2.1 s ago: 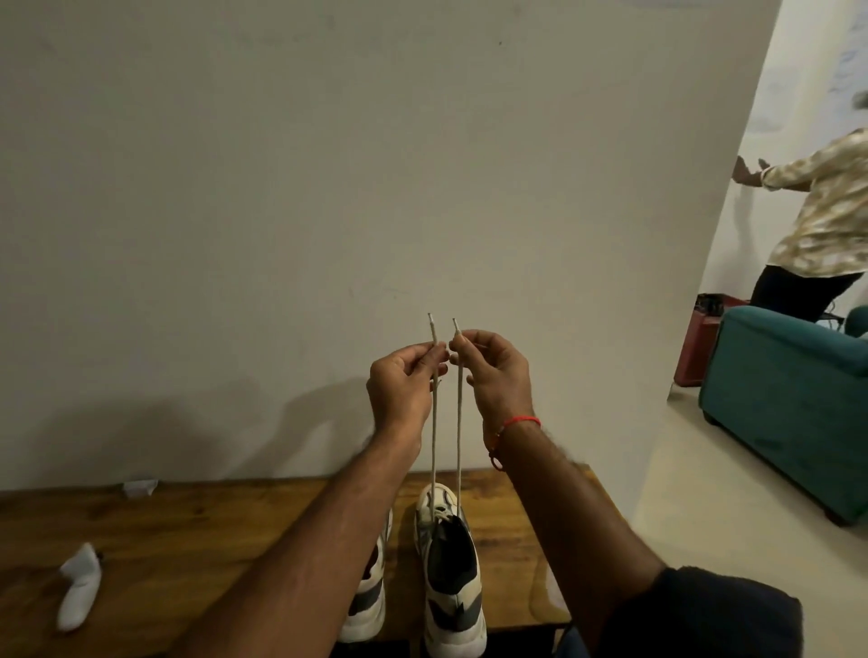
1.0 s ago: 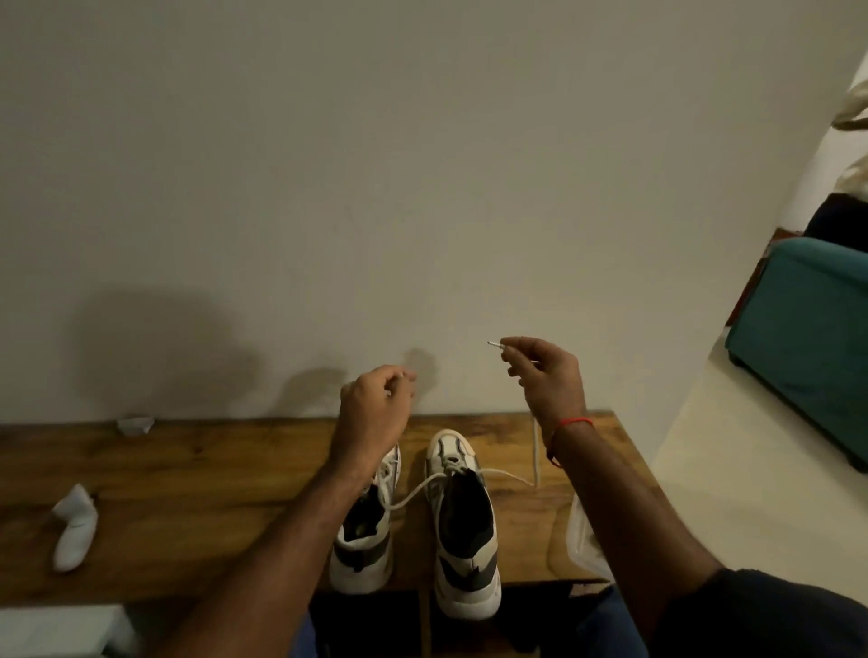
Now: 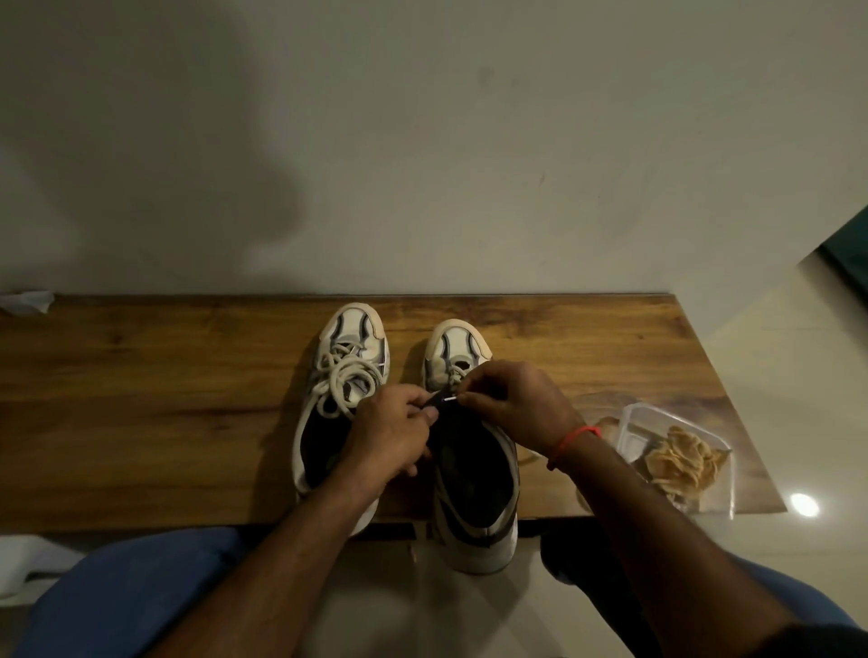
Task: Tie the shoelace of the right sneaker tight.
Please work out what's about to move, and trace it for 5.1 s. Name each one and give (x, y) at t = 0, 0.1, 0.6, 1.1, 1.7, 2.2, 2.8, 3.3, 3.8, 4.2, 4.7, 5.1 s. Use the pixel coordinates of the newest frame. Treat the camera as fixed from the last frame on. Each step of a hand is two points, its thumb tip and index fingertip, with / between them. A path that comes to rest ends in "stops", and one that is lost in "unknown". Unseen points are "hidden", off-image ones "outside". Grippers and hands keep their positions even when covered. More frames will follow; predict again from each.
off-white shoelace: (457, 385) (458, 386) (457, 385) (453, 386) (435, 384) (439, 389) (451, 397) (452, 394) (444, 398) (445, 388) (446, 390) (465, 386)
left hand: (431, 407)/(439, 400) (433, 407)/(441, 398) (440, 407)/(442, 385) (442, 396)/(454, 402) (371, 326)/(379, 323) (420, 357)/(426, 368) (421, 408)/(419, 409) (431, 402)/(431, 387) (437, 362)/(436, 349) (417, 347)/(410, 336) (406, 364)/(424, 348) (457, 363)/(465, 347)
right hand: (466, 396)/(461, 392) (465, 394)/(461, 389) (459, 402)/(456, 396) (457, 400)/(455, 396) (453, 410)/(454, 394) (455, 408)/(456, 389) (504, 367)/(480, 361) (493, 371)/(474, 372) (460, 377)/(457, 377) (488, 351)/(475, 348) (491, 358)/(475, 357) (486, 389)/(486, 373)

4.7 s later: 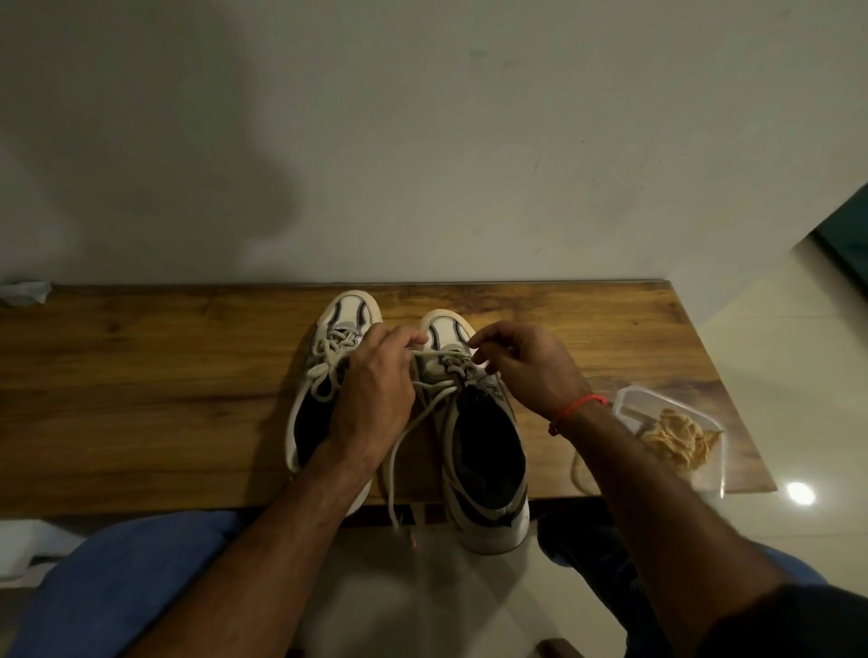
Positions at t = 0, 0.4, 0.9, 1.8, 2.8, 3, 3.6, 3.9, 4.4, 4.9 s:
white and black sneaker: (477, 431) (481, 431) (481, 432) (465, 427) (460, 422) (456, 420) stops
off-white shoelace: (442, 373) (461, 369) (470, 370) (461, 365) (459, 359) (457, 358) (461, 356) (465, 358) (463, 365) (457, 361)
left hand: (402, 347)/(420, 332) (453, 346)/(461, 331) (480, 364)/(483, 360) (473, 373)/(466, 369) (467, 372)/(464, 366) (463, 371)/(459, 366) (463, 368)/(463, 361) (463, 377)/(468, 367) (465, 377)/(456, 354) (465, 374)/(424, 325)
right hand: (486, 341)/(470, 340) (482, 372)/(482, 356) (486, 382)/(482, 379) (490, 385)/(490, 381) (489, 377)/(480, 373) (486, 373)/(477, 372) (483, 375)/(481, 374) (483, 379)/(479, 379) (486, 375)/(484, 378) (485, 384)/(477, 369)

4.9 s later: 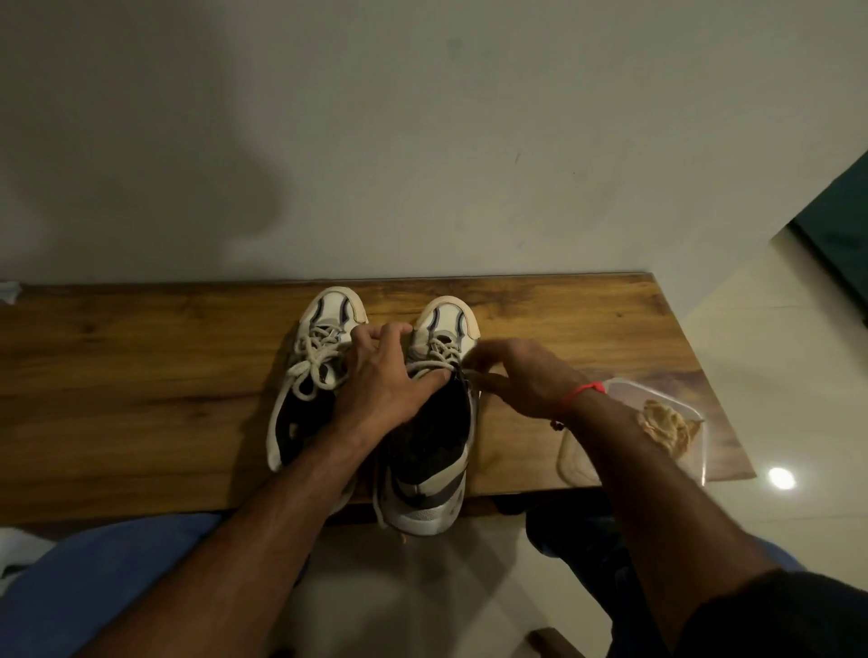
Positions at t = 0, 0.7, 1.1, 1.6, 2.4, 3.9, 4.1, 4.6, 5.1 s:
off-white shoelace: (441, 357) (464, 372) (448, 366) (446, 365) (468, 343) (482, 406) (457, 369) (446, 357) (438, 357)
left hand: (448, 370)/(407, 321) (443, 362)/(422, 353) (408, 364)/(410, 372) (393, 375)/(395, 348) (440, 291)/(477, 233) (345, 245)/(346, 307) (375, 341)/(382, 366) (436, 376)/(430, 363) (426, 376)/(429, 364)
right hand: (469, 379)/(460, 364) (539, 390)/(540, 384) (504, 379)/(497, 383) (482, 377)/(479, 376) (515, 276)/(481, 236) (532, 212)/(521, 215) (483, 306)/(479, 303) (454, 365)/(450, 362) (437, 370)/(438, 369)

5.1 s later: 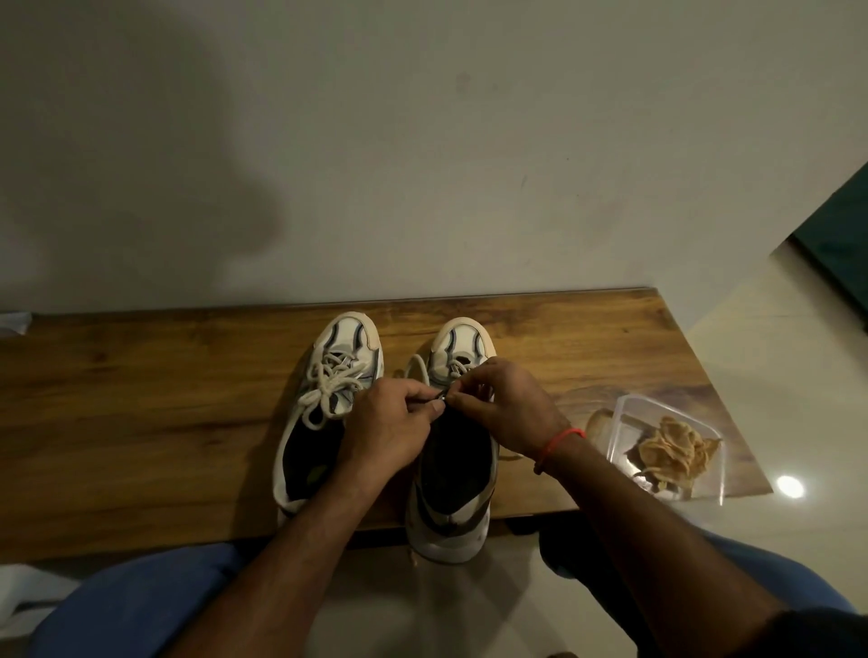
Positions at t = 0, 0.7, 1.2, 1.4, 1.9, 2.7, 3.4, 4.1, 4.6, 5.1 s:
off-white shoelace: (452, 380) (449, 385) (445, 385) (439, 386) (436, 370) (425, 392) (439, 394) (451, 376) (454, 379) (447, 374)
left hand: (440, 399)/(442, 387) (437, 398)/(442, 396) (439, 403)/(439, 398) (434, 398)/(437, 398) (421, 345)/(429, 363) (366, 326)/(407, 341) (400, 342)/(399, 330) (463, 399)/(459, 386) (463, 403)/(453, 394) (454, 395)/(447, 387)
right hand: (451, 394)/(452, 392) (453, 399)/(450, 394) (451, 401)/(455, 392) (452, 397)/(449, 381) (437, 396)/(438, 391) (431, 385)/(420, 378) (472, 398)/(475, 387) (478, 402)/(476, 397) (471, 402)/(472, 397) (464, 399)/(468, 391)

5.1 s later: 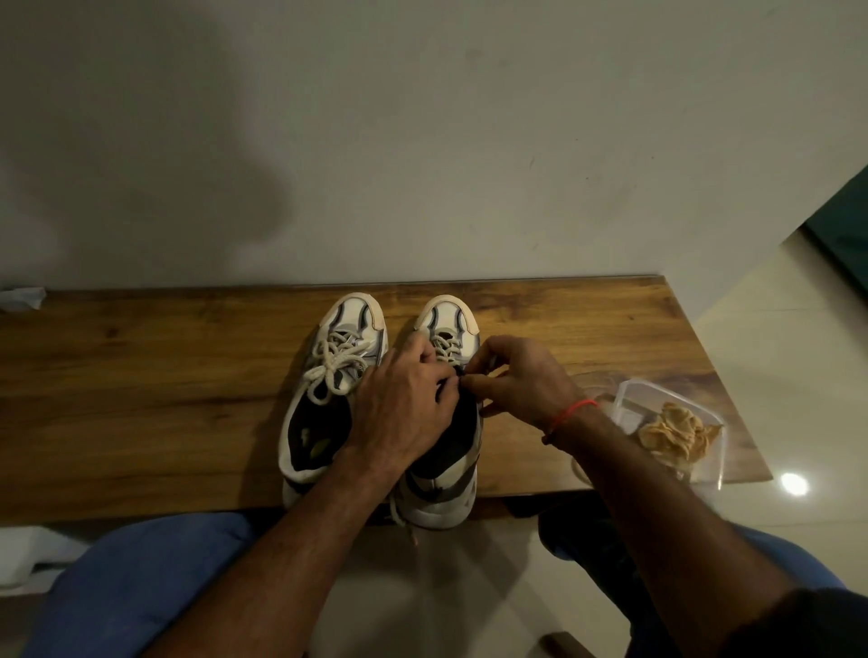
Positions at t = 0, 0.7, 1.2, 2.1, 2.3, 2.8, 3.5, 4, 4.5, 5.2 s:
off-white shoelace: (450, 353) (455, 354) (454, 358) (468, 370) (461, 366) (455, 365) (459, 367) (463, 353) (489, 320) (528, 332)
left hand: (456, 374)/(450, 366) (455, 376)/(451, 372) (463, 383)/(457, 374) (454, 406)/(422, 326) (457, 403)/(420, 330) (457, 397)/(439, 357) (407, 367)/(408, 371) (429, 320)/(433, 306) (500, 121)/(415, 57) (585, 0)/outside
right hand: (467, 377)/(471, 370) (474, 375)/(470, 380) (480, 383)/(474, 381) (551, 347)/(546, 351) (540, 374)/(524, 339) (500, 387)/(481, 364) (503, 374)/(504, 373) (485, 320)/(480, 324) (535, 170)/(556, 141) (639, 17)/(583, 23)

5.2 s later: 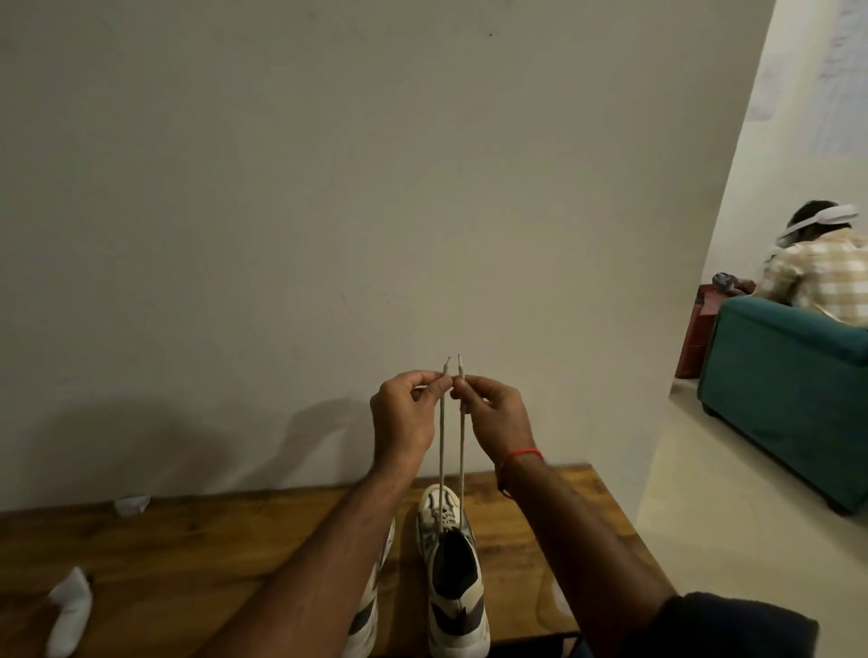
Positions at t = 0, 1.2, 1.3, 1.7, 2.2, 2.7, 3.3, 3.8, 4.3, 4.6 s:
off-white shoelace: (452, 468) (445, 511) (445, 511) (441, 516) (438, 504) (444, 508) (433, 508) (436, 507) (431, 522) (441, 494)
left hand: (447, 376)/(441, 372) (428, 488)/(398, 451) (423, 491)/(397, 460) (426, 505)/(430, 526) (435, 496)/(430, 517) (449, 524)/(446, 517) (398, 494)/(383, 471) (420, 504)/(427, 506) (392, 497)/(396, 497) (443, 490)/(446, 492)
right hand: (461, 378)/(453, 375) (460, 477)/(468, 428) (476, 467)/(478, 445) (454, 516)/(459, 524) (445, 499)/(445, 517) (445, 513)/(447, 517) (454, 510)/(452, 509) (456, 495)/(448, 507) (455, 507)/(443, 511) (430, 506)/(427, 521)

